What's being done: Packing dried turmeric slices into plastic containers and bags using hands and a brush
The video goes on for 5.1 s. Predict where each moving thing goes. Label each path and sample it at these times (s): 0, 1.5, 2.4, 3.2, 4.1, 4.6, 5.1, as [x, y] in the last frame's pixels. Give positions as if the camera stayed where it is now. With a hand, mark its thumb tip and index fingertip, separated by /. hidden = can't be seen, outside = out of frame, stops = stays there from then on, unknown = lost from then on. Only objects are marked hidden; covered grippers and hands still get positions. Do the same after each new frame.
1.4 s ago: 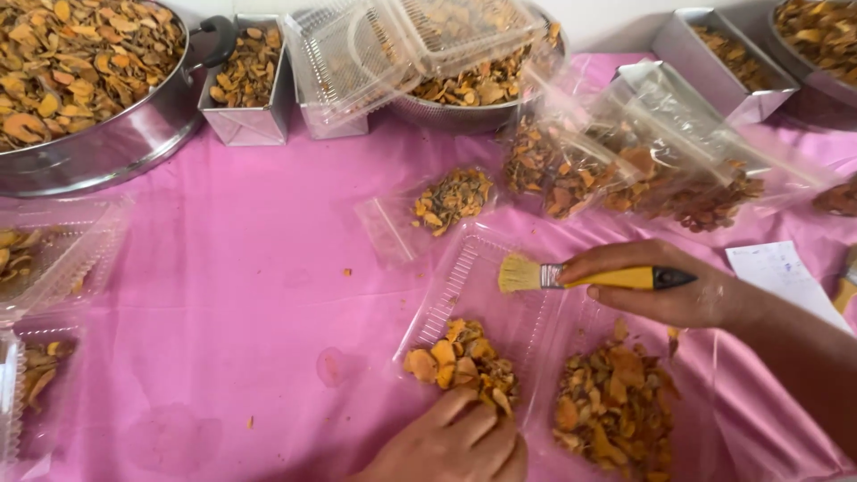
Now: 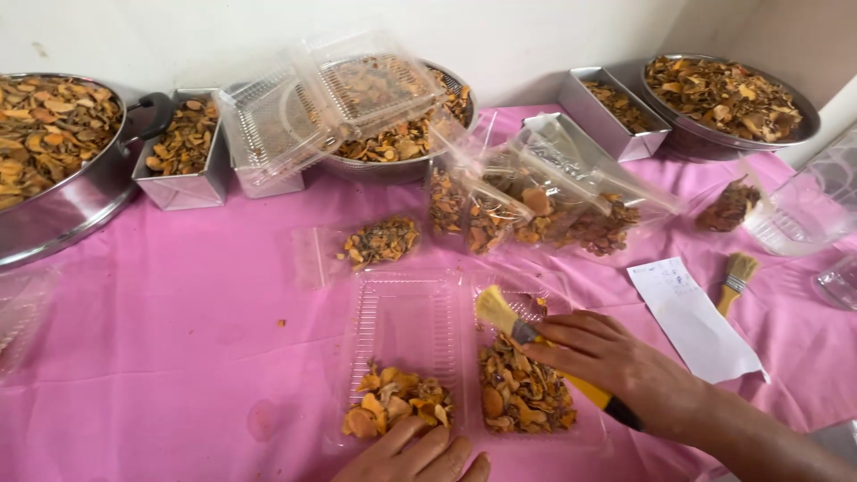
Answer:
yellow-handled brush with black tip: [556, 356] [542, 373] stops
clear zip bag: hidden [598, 121] [331, 297] [325, 335] [292, 354] [300, 350] [316, 350]
small heap of dried turmeric slices: [396, 402] [420, 409] [420, 409] [420, 409] [422, 402] [414, 385] [400, 389]
left hand: [466, 458]/[477, 450] [376, 372]/[414, 320] [425, 365]/[436, 247] [427, 382]/[440, 267] [360, 369]/[381, 268] [378, 372]/[376, 259] [429, 387]/[390, 265]
right hand: [585, 373]/[525, 345] [642, 126]/[631, 139] [470, 258]/[438, 269] [431, 332]/[414, 314] [472, 397]/[428, 371] [461, 342]/[448, 338] [430, 312]/[426, 289]

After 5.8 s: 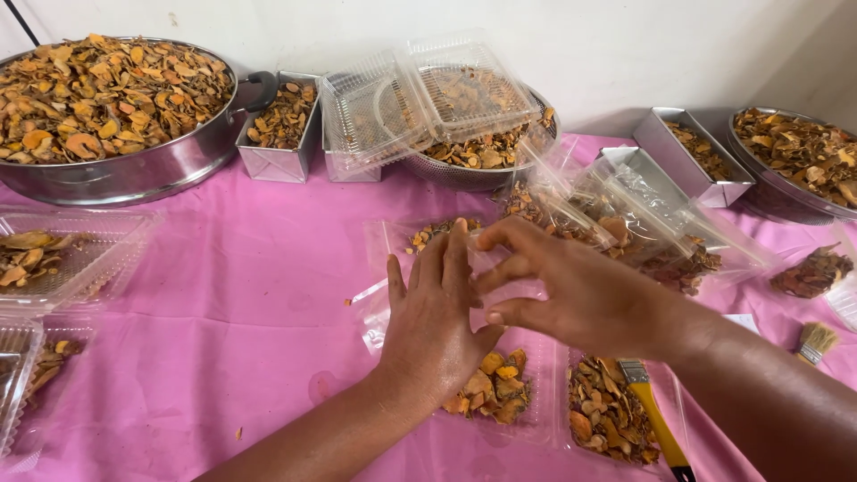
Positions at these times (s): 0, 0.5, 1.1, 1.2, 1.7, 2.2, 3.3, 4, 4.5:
clear zip bag: [395, 301] [386, 306] [390, 288] [390, 282] [402, 285] [359, 309] [381, 327] [473, 270] [464, 256]
small heap of dried turmeric slices: [493, 386] [493, 386] [493, 386] [493, 386] [493, 386] [475, 391] stops
left hand: [506, 323]/[457, 225] [501, 316]/[456, 210] [493, 312]/[469, 214] [494, 315]/[471, 216] [459, 318]/[447, 216] [415, 311]/[431, 239] [428, 364]/[450, 267] [505, 325]/[462, 222] [488, 301]/[452, 187]
right hand: [489, 311]/[476, 259] [511, 288]/[487, 247] [502, 276]/[509, 280] [501, 277]/[507, 286] [515, 271]/[503, 259] [495, 396]/[454, 363] [531, 309]/[518, 292] [512, 246]/[498, 232] [512, 376]/[478, 352]

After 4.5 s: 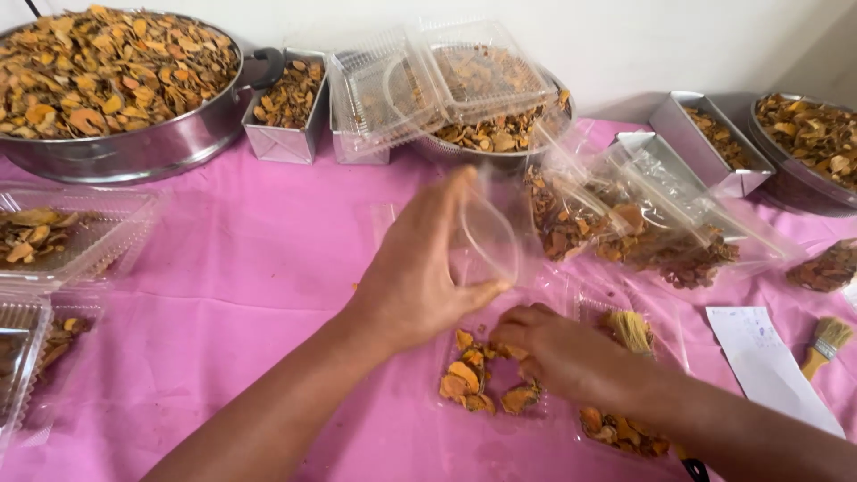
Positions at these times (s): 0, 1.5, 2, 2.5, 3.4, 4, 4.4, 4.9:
clear zip bag: [479, 241] [469, 268] [472, 233] [374, 267] [426, 285] [479, 262] [483, 262] [382, 260]
small heap of dried turmeric slices: [487, 372] [486, 376] [486, 376] [467, 382] [503, 377] [503, 377] [503, 377] [492, 375]
left hand: [503, 288]/[469, 169] [489, 310]/[473, 212] [516, 271]/[472, 180] [411, 293]/[445, 205] [474, 325]/[474, 225] [507, 307]/[475, 208] [507, 303]/[479, 211] [442, 285]/[429, 196]
right hand: [522, 363]/[488, 338] [516, 258]/[499, 228] [569, 216]/[557, 200] [485, 388]/[452, 365] [510, 275]/[500, 244] [518, 246]/[507, 230] [514, 251]/[503, 241] [495, 377]/[460, 333]

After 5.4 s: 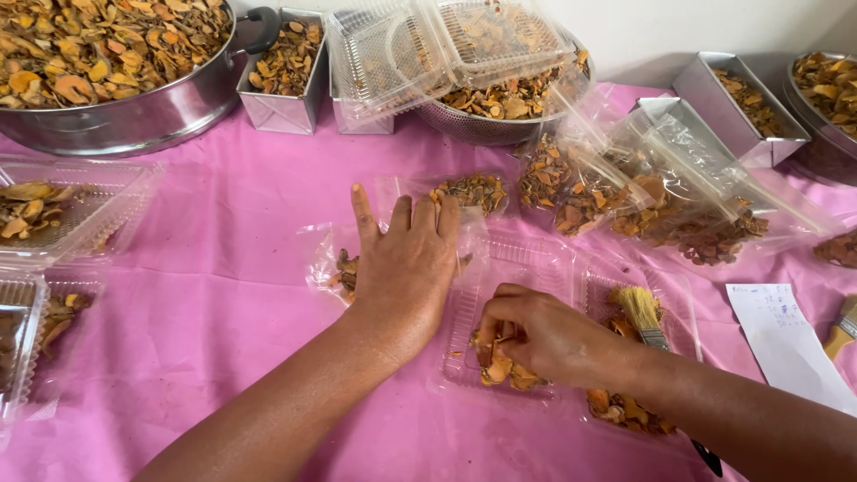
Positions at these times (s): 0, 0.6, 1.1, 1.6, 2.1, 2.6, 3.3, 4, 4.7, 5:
clear zip bag: [375, 257] [397, 267] [464, 246] [474, 201] [466, 176] [498, 193] [467, 207] [476, 230] [464, 211] [396, 223]
small heap of dried turmeric slices: [506, 361] [522, 243] [504, 243] [464, 226] [455, 195] [480, 213] [438, 227] [434, 265] [359, 255] [332, 252]
left hand: [462, 270]/[445, 195] [468, 279]/[466, 208] [493, 283]/[477, 185] [519, 241]/[451, 145] [524, 251]/[428, 90] [453, 185]/[480, 161] [442, 190]/[470, 169] [458, 196]/[476, 206] [491, 276]/[439, 130] [440, 265]/[428, 148]
right hand: [507, 348]/[490, 350] [527, 247]/[529, 229] [512, 230]/[503, 214] [496, 238]/[503, 221] [517, 174]/[515, 193] [557, 198]/[550, 202] [537, 236]/[500, 239] [536, 243]/[492, 235] [489, 232]/[460, 221] [547, 278]/[526, 252]

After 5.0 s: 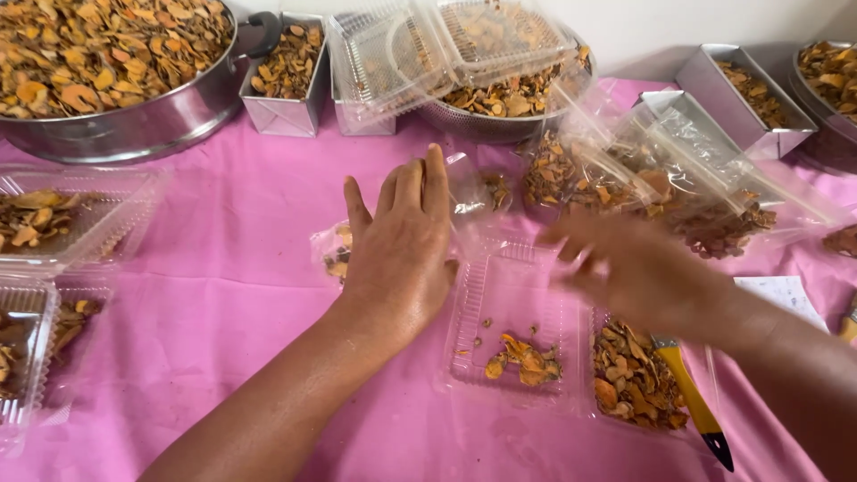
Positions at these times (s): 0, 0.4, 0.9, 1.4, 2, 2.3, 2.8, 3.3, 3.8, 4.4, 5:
clear zip bag: [402, 225] [389, 249] [392, 260] [407, 257] [476, 198] [448, 160] [470, 195] [480, 229] [493, 216] [493, 215] [490, 229]
small heap of dried turmeric slices: [340, 254] [343, 260] [348, 265] [363, 273] [462, 226] [439, 196] hidden hidden hidden hidden hidden
left hand: [447, 265]/[432, 149] [421, 275]/[449, 188] [418, 287]/[450, 184] [450, 287]/[464, 204] [513, 245]/[464, 133] [492, 206]/[403, 72] [477, 261]/[456, 128] [481, 287]/[483, 174] [512, 281]/[477, 155] [502, 280]/[478, 151] [505, 287]/[484, 169]
right hand: [554, 276]/[533, 251] [550, 371]/[497, 368] [525, 342]/[503, 350] [550, 241]/[545, 214] [591, 162]/[572, 146] [509, 321]/[488, 303] [499, 354]/[500, 362] [555, 222]/[554, 210] [576, 271]/[563, 267] [547, 359]/[544, 368] [539, 219]/[530, 198]

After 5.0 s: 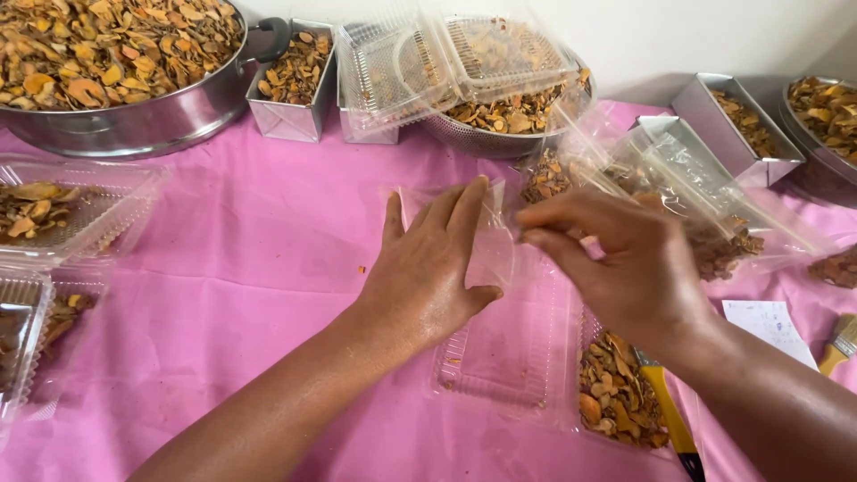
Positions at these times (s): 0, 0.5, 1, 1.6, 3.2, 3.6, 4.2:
clear zip bag: [485, 244] [507, 224] [517, 229] [500, 269] [492, 256] [596, 161] [688, 76]
small heap of dried turmeric slices: hidden [514, 247] [512, 256] [495, 289] [474, 279] [573, 180] [657, 96]
left hand: [497, 300]/[482, 185] [503, 244]/[473, 170] [488, 206]/[489, 202] [506, 241]/[495, 247] [490, 200]/[476, 208] [535, 247]/[536, 218] [575, 430]/[567, 409]
right hand: [534, 237]/[525, 216] [556, 198]/[541, 201] [545, 210]/[547, 184] [533, 252]/[516, 240] [552, 234]/[569, 252] unknown

